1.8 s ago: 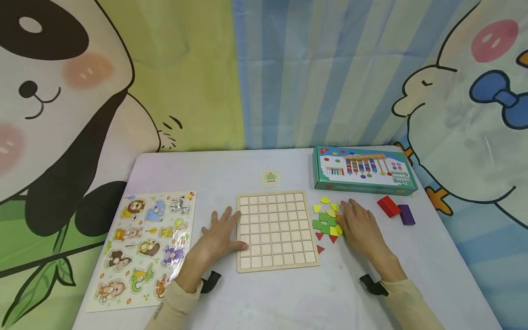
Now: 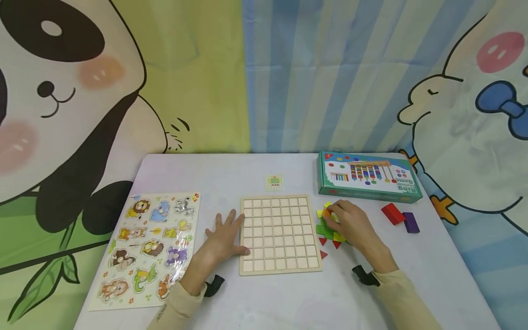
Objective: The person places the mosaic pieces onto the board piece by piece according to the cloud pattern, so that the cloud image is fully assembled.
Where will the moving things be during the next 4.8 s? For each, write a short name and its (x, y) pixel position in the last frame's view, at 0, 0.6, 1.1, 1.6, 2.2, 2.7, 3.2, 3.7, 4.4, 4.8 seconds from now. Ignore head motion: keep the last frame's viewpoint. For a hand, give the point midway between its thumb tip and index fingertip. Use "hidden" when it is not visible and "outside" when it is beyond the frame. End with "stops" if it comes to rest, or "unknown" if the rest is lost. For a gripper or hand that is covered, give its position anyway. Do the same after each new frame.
orange square tile: (327, 214) (284, 207) (278, 210) stops
right hand: (325, 217) (282, 208) (275, 211) (273, 213) (274, 214) (284, 212) (313, 213) (322, 217) (316, 216) (317, 216)

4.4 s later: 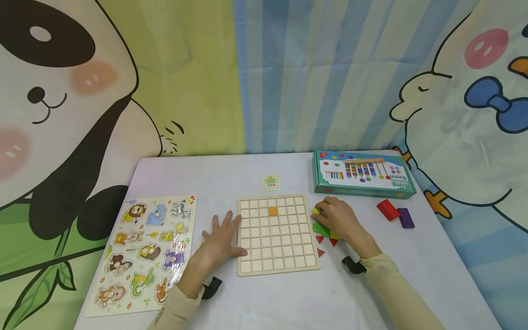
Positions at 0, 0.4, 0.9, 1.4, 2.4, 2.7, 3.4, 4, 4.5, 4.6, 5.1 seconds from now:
yellow quarter-circle tile: (316, 211) (316, 212) (315, 211) (301, 206) (281, 211) stops
right hand: (313, 214) (313, 214) (312, 213) (298, 209) (278, 213) (278, 213) (279, 216) (282, 216) (302, 211) (308, 210) (329, 211)

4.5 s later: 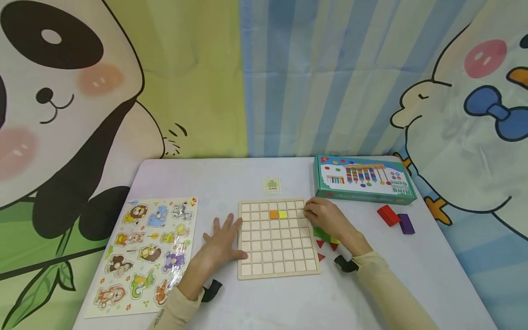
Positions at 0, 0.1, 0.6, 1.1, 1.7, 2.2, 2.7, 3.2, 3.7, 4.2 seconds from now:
right hand: (303, 215) (309, 214) (329, 215) (333, 216) (343, 225) (339, 242) (339, 242) (339, 241) (340, 238) (337, 234)

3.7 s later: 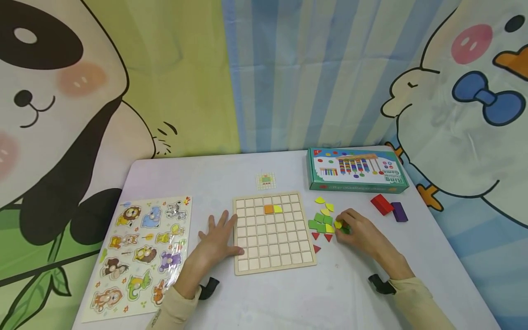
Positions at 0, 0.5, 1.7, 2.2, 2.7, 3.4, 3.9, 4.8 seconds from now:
yellow quarter-circle tile: (338, 225) (335, 222) (288, 218) stops
right hand: (335, 230) (332, 226) (287, 220) (288, 223) (289, 223) (308, 217) (331, 221) (326, 210)

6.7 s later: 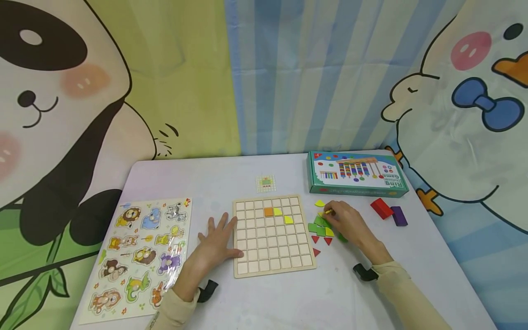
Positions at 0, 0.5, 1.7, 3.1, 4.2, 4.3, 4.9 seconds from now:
yellow quarter-circle tile: (328, 212) (323, 214) (290, 230) stops
right hand: (322, 216) (320, 216) (288, 234) (291, 234) (346, 230) stops

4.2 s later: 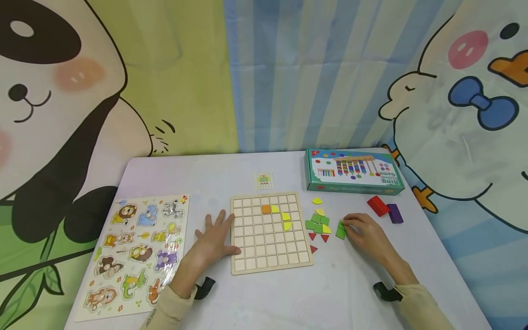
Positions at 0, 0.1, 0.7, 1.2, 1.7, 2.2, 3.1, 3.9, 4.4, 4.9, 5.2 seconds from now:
green square tile: (342, 225) (342, 224) (341, 224) (332, 217) (300, 213) (276, 216) stops
right hand: (343, 228) (344, 229) (343, 229) (333, 223) (300, 217) (277, 220) (276, 223) (316, 223) (337, 235) stops

